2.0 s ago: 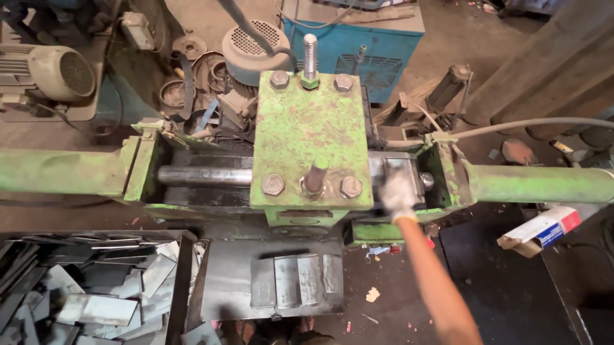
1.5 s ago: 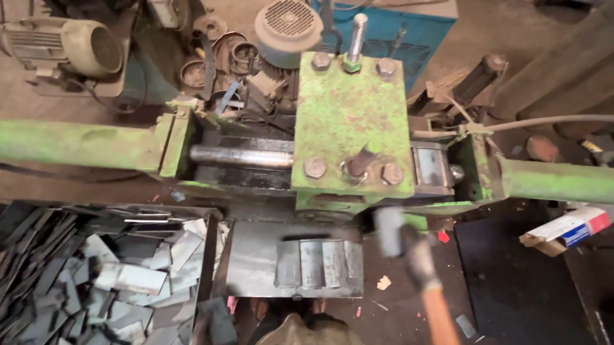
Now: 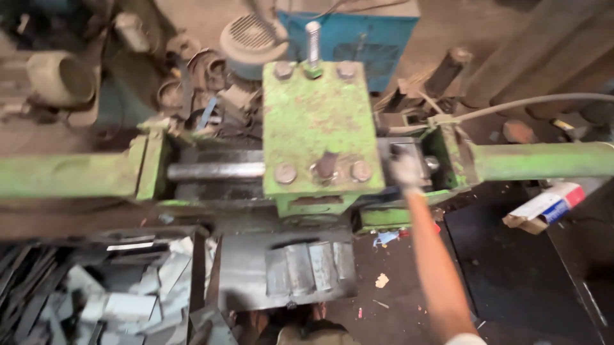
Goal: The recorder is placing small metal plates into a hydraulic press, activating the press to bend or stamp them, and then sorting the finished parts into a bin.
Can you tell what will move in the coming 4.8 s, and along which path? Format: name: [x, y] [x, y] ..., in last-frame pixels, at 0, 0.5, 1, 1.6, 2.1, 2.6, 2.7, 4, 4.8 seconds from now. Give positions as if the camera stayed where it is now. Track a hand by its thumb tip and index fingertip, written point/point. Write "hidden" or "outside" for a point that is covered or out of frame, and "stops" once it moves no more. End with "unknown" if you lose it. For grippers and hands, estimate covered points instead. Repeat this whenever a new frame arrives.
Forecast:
stack of flat metal plates: hidden outside [249, 308] [265, 299] hidden hidden hidden hidden hidden
small metal plate: hidden hidden hidden [359, 180] [331, 166] stops
bunch of grey metal plates: hidden hidden hidden hidden hidden hidden hidden [244, 295] [256, 302]
right hand: [390, 176]/[392, 165] [269, 265]/[268, 245] [285, 267]/[280, 251] [371, 187]/[379, 173] [364, 186]/[362, 167] [389, 226]/[389, 216] [383, 241]/[382, 232] [240, 296]/[242, 292] [254, 303]/[258, 298]

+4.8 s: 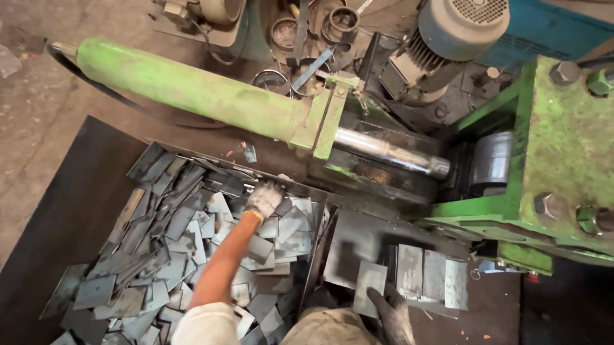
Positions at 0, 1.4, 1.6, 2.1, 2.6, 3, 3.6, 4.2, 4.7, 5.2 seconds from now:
small metal plate: [408, 153] [408, 153] [408, 153] [408, 153] [408, 153] [408, 153] [408, 153] [408, 153] [419, 153] [434, 270]
small metal plate: [434, 156] [434, 156] [434, 156] [434, 156] [409, 167] [405, 267] hidden hidden hidden hidden
bunch of grey metal plates: [369, 288] [321, 272] [310, 262] [312, 276] [303, 280] [336, 240] [358, 137] [328, 225] [326, 271] [373, 202]
left hand: [278, 196]/[279, 192] [343, 298]/[323, 232] [329, 283]/[300, 224] [282, 251]/[312, 250] [284, 252]/[309, 259] [331, 226]/[344, 223] [375, 127]/[357, 110] [315, 197]/[328, 195] [314, 248]/[330, 249] [365, 186]/[368, 172]
right hand: [371, 291]/[369, 284] [349, 243]/[317, 235] [304, 301]/[318, 237] [407, 175]/[416, 157] [423, 176]/[431, 142] [418, 275]/[426, 254] [397, 238]/[404, 224] [341, 234]/[344, 217] [415, 150]/[418, 140] [428, 276]/[447, 266]

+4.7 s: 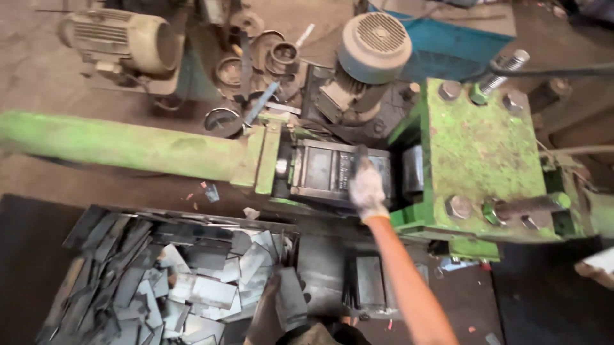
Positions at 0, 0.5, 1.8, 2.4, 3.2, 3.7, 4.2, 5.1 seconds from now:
small metal plate: [381, 175] [381, 175] [351, 205] [410, 278] hidden hidden hidden hidden
small metal plate: [361, 172] [396, 276] hidden hidden hidden hidden hidden hidden
bunch of grey metal plates: [291, 298] [324, 223] hidden [338, 215] [290, 285] [309, 320] outside [336, 324]
small metal plate: hidden hidden hidden hidden [372, 170] [386, 186] [386, 186] hidden
left hand: [275, 276]/[293, 275] [313, 209]/[316, 196] [281, 282]/[289, 273] [336, 205]/[337, 187] [290, 266]/[290, 257] [300, 295]/[300, 285] outside [320, 311]/[318, 288]
right hand: [356, 171]/[358, 162] [387, 286]/[404, 273] [368, 218]/[361, 201] [402, 282]/[413, 267] [357, 185]/[363, 169] [352, 236]/[350, 221] [455, 261]/[450, 259] [343, 322]/[330, 305]

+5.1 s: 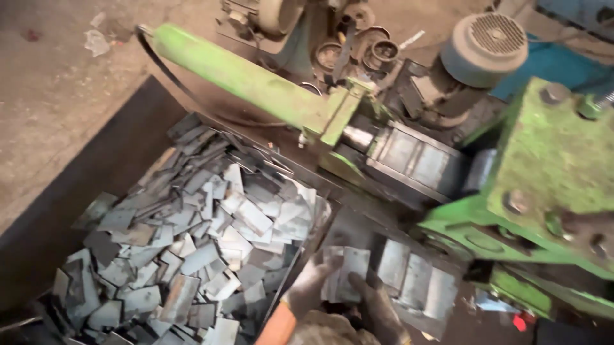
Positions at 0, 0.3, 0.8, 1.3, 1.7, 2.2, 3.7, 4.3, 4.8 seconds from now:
bunch of grey metal plates: [347, 274] [332, 257] [320, 242] [329, 266] [368, 263] [395, 260] [332, 311] [403, 284] [346, 285]
small metal plate: [399, 151] [399, 151] [399, 151] [399, 151] [399, 151] hidden [426, 280] hidden hidden
small metal plate: hidden hidden hidden hidden hidden hidden hidden [538, 262] [564, 230]
few light grey metal plates: hidden hidden hidden [248, 211] [303, 237] hidden hidden hidden hidden
left hand: [337, 253]/[342, 238] [307, 224]/[319, 228] [310, 223]/[313, 215] [254, 216]/[258, 210] [297, 227]/[306, 218] [399, 278]/[389, 237] [342, 283]/[351, 278] [411, 273]/[411, 264] unknown
right hand: [354, 275]/[347, 261] [333, 259]/[334, 256] [314, 239]/[315, 230] [329, 266]/[344, 247] [365, 265]/[381, 247] [389, 289]/[397, 266] [422, 287]/[425, 281] [534, 276]/[545, 265] [517, 225]/[522, 215]

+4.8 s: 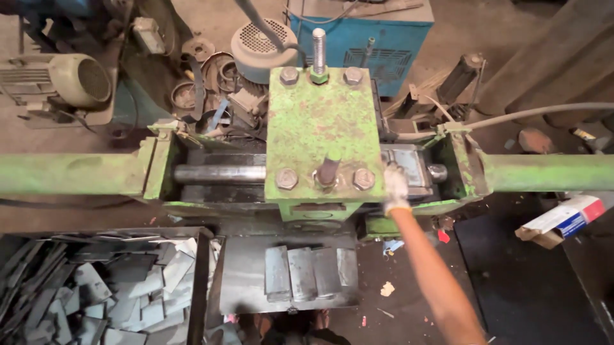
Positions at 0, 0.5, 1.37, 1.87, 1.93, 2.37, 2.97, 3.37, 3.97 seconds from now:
bunch of grey metal plates: [255, 321] outside outside outside outside [218, 331] [278, 286] hidden hidden
small metal plate: hidden hidden hidden hidden hidden hidden [385, 227] [368, 168] [358, 156]
right hand: [389, 175]/[389, 165] [329, 264]/[334, 251] [389, 169]/[394, 162] [371, 183]/[378, 172] [381, 192]/[390, 182] [286, 264]/[277, 254] [381, 238]/[385, 225] [375, 183]/[376, 171] [350, 166]/[355, 156]

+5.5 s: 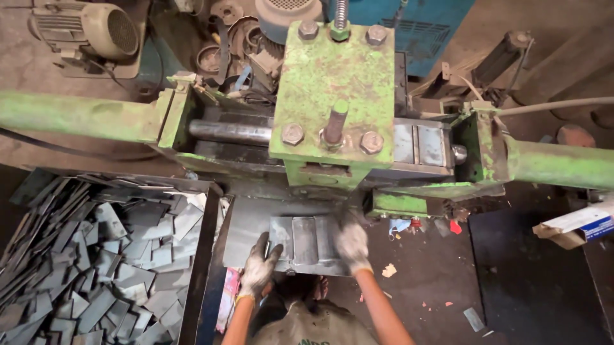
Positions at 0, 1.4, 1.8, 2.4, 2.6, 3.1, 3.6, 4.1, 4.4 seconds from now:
bunch of grey metal plates: hidden [232, 252] [265, 262] [257, 247] [219, 234] [244, 263] [273, 259] [236, 221] [194, 199]
few light grey metal plates: hidden hidden hidden hidden hidden [219, 213] [170, 201] [217, 209] hidden
left hand: [280, 249]/[265, 234] [209, 241]/[230, 230] [228, 231]/[234, 218] [205, 210]/[188, 195] [180, 208]/[176, 206] [227, 207]/[215, 194] [171, 197]/[165, 180] [201, 205]/[225, 195] [185, 204]/[185, 176]
right hand: [330, 229]/[329, 216] [398, 225]/[399, 227] [261, 259]/[267, 253] [251, 244]/[258, 242] [216, 228]/[221, 230] [240, 258]/[251, 250] [270, 254]/[280, 239] [235, 201]/[248, 188] [227, 192]/[211, 188]

